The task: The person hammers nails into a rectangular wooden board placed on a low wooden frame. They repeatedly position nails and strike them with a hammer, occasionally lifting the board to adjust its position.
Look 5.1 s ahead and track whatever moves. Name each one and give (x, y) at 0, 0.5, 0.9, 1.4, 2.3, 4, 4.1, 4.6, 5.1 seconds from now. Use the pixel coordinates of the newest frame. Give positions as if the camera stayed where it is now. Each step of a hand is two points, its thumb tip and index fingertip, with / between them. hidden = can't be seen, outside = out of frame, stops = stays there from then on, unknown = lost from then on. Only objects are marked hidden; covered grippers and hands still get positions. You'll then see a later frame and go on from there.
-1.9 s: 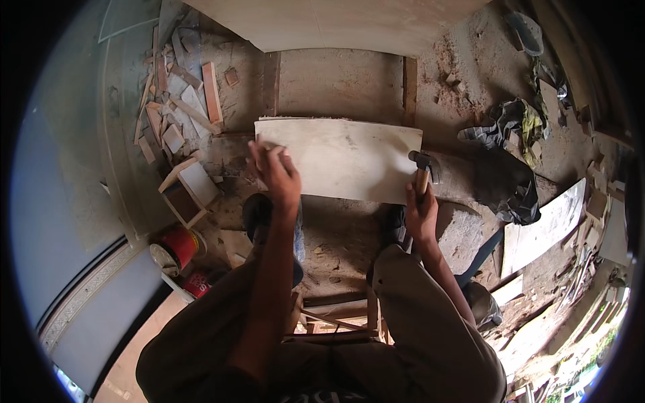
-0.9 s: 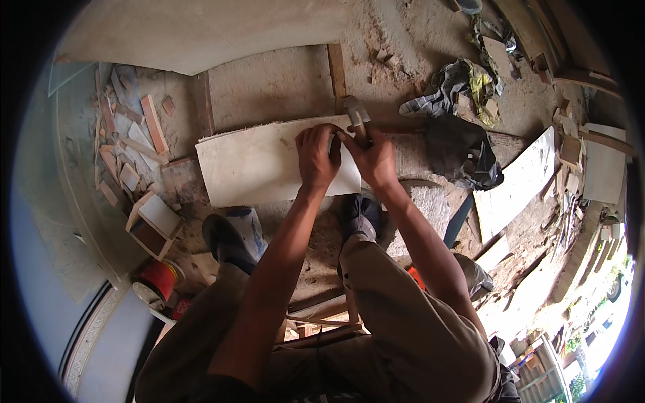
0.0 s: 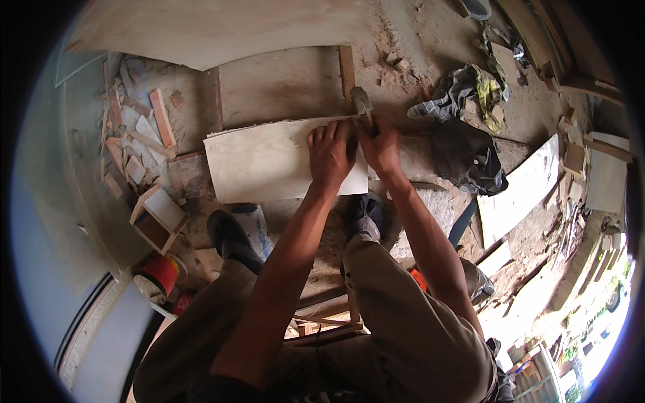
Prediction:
claw hammer with wooden handle: (368, 119) (370, 118) (372, 120) (372, 120) (381, 152) (379, 153) (385, 155) (380, 156) (387, 169)
right hand: (360, 125)/(366, 123) (360, 124)/(366, 124) (363, 125)/(368, 128) (363, 125)/(367, 129) (379, 160)/(384, 155) (376, 160)/(382, 156) (378, 161)/(384, 157) (376, 164)/(382, 158) (381, 181)/(383, 174)

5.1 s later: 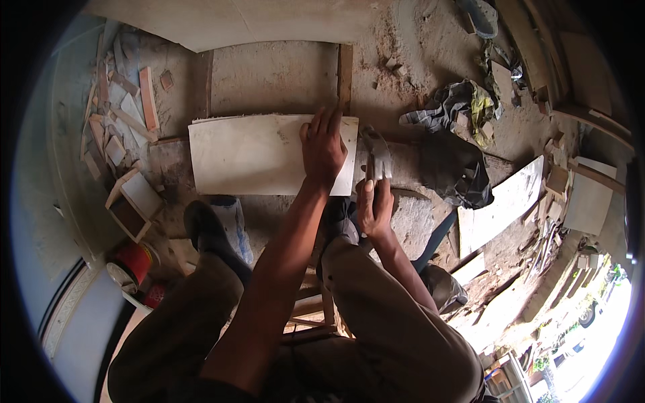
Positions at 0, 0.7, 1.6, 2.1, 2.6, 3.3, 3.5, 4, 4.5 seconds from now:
claw hammer with wooden handle: (373, 169) (373, 168) (362, 159) (374, 175) (362, 158) (364, 159) (379, 173) (362, 153) (388, 168)
left hand: (335, 130)/(339, 110) (336, 111)/(329, 112) (338, 112)/(332, 114) (338, 110)/(331, 114) (338, 112)/(332, 115) (338, 111)/(332, 111) (337, 111)/(331, 111) (331, 113)/(332, 105) (328, 113)/(329, 100)
right hand: (366, 181)/(368, 175) (368, 185)/(358, 179) (361, 175)/(361, 174) (365, 186)/(364, 181) (365, 176)/(366, 177) (371, 174)/(367, 171) (373, 181)/(369, 177) (363, 167)/(364, 172) (377, 174)/(372, 177)

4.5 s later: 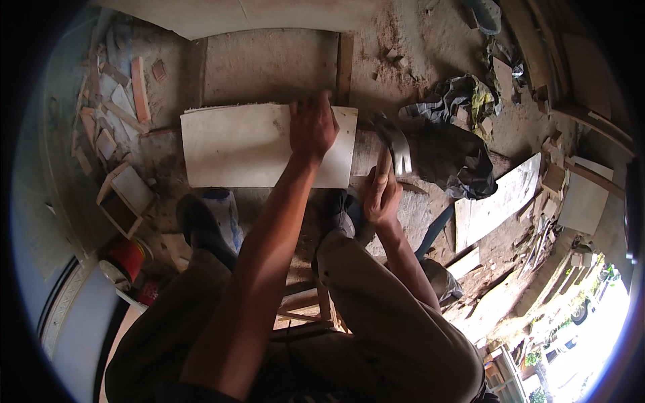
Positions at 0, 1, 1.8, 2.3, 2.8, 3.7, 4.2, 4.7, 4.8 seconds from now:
claw hammer with wooden handle: (386, 164) (374, 162) (361, 149) (384, 147) (396, 176) stops
left hand: (325, 106)/(327, 92) (327, 109)/(330, 98) (327, 108)/(330, 97) (335, 110)/(332, 100) (342, 143)/(341, 112) unknown
right hand: (375, 170)/(370, 173) (362, 174)/(361, 175) (356, 165)/(361, 167) (372, 163)/(378, 165) (391, 182)/(405, 171) (419, 161)/(432, 154) (430, 163)/(438, 151) (426, 167)/(435, 154) (427, 168)/(437, 156)

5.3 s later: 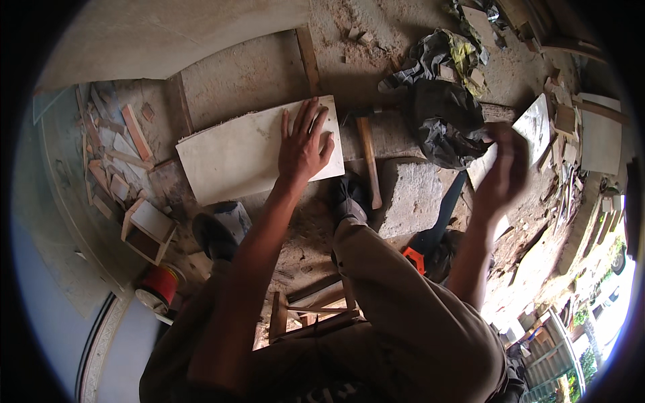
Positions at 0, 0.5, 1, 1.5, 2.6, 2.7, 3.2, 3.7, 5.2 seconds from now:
claw hammer with wooden handle: (369, 154) (369, 154) (369, 154) (375, 148) (374, 191) (374, 189) (369, 195) (371, 196) (384, 189)
small metal nail: hidden (345, 153) (339, 168) (336, 160) (336, 163) (337, 163) hidden hidden hidden
left hand: (329, 136)/(325, 111) (339, 159)/(340, 152) (333, 168)/(333, 163) (329, 161)/(328, 158) (330, 165)/(330, 160) (330, 165)/(330, 160) (323, 168)/(325, 159) (324, 167)/(327, 159) (297, 87)/(287, 102)
right hand: (499, 132)/(495, 126) (353, 153)/(344, 159) (377, 151)/(383, 143) (366, 156)/(377, 141) (365, 203)/(374, 196) (366, 202)/(374, 194) (360, 207)/(369, 197) (364, 205)/(372, 196) (381, 210)/(381, 208)

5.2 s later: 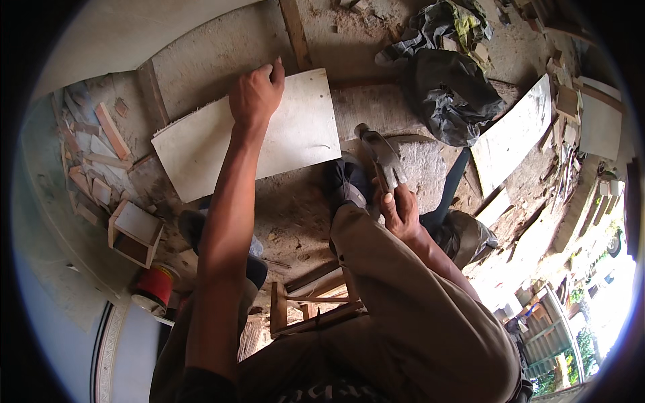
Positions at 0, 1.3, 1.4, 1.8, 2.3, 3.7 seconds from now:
claw hammer with wooden handle: (386, 173) (364, 132) (363, 129) (367, 94) (367, 94) (353, 134)
rectangular pale plywood board: (252, 135) (219, 157) (213, 160) (202, 171) (155, 212) (161, 212)
wooden frame with large plywood panel: (207, 30) (164, 25) (154, 27) (106, 47) (66, 95) (69, 86)
left hand: (280, 63)/(270, 80) (221, 57)/(199, 93) (207, 55)/(187, 95) (158, 74)/(174, 71) (116, 119)/(139, 106) (112, 129)/(135, 127)
right hand: (382, 195)/(381, 192) (358, 155)/(370, 144) (358, 154)/(370, 139) (325, 105)/(324, 98) (225, 142)/(212, 121) (354, 150)/(363, 133)

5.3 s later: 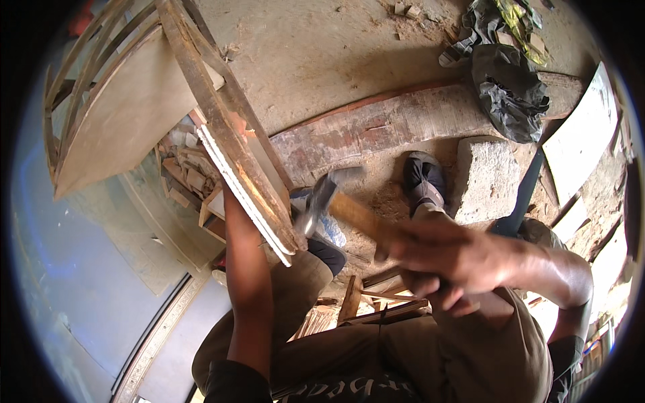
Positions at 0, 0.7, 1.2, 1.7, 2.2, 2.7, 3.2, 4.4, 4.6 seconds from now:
claw hammer with wooden handle: (365, 222) (380, 210) (456, 122) (465, 149) (466, 153) (445, 161) (448, 176) (458, 186) (489, 202)
rectangular pale plywood board: (242, 195) (262, 184) (300, 170) (343, 127) (355, 118) (347, 124) (342, 127) stops
wooden frame with large plywood panel: (156, 101) (158, 105) (183, 93) (278, 39) (288, 37) (284, 41) stops
left hand: (204, 129)/(229, 117) (213, 127)/(236, 118) (244, 98)/(262, 109) (375, 66)/(349, 85) (382, 57)/(360, 76) (368, 64)/(354, 81) stops
right hand: (397, 252)/(392, 264) (393, 226)/(383, 247) (453, 165)/(455, 142) (459, 168)/(467, 160) (460, 170)/(468, 159) (450, 178)/(454, 172) (450, 192)/(452, 191) (460, 197)/(461, 199) (475, 215)/(465, 204)

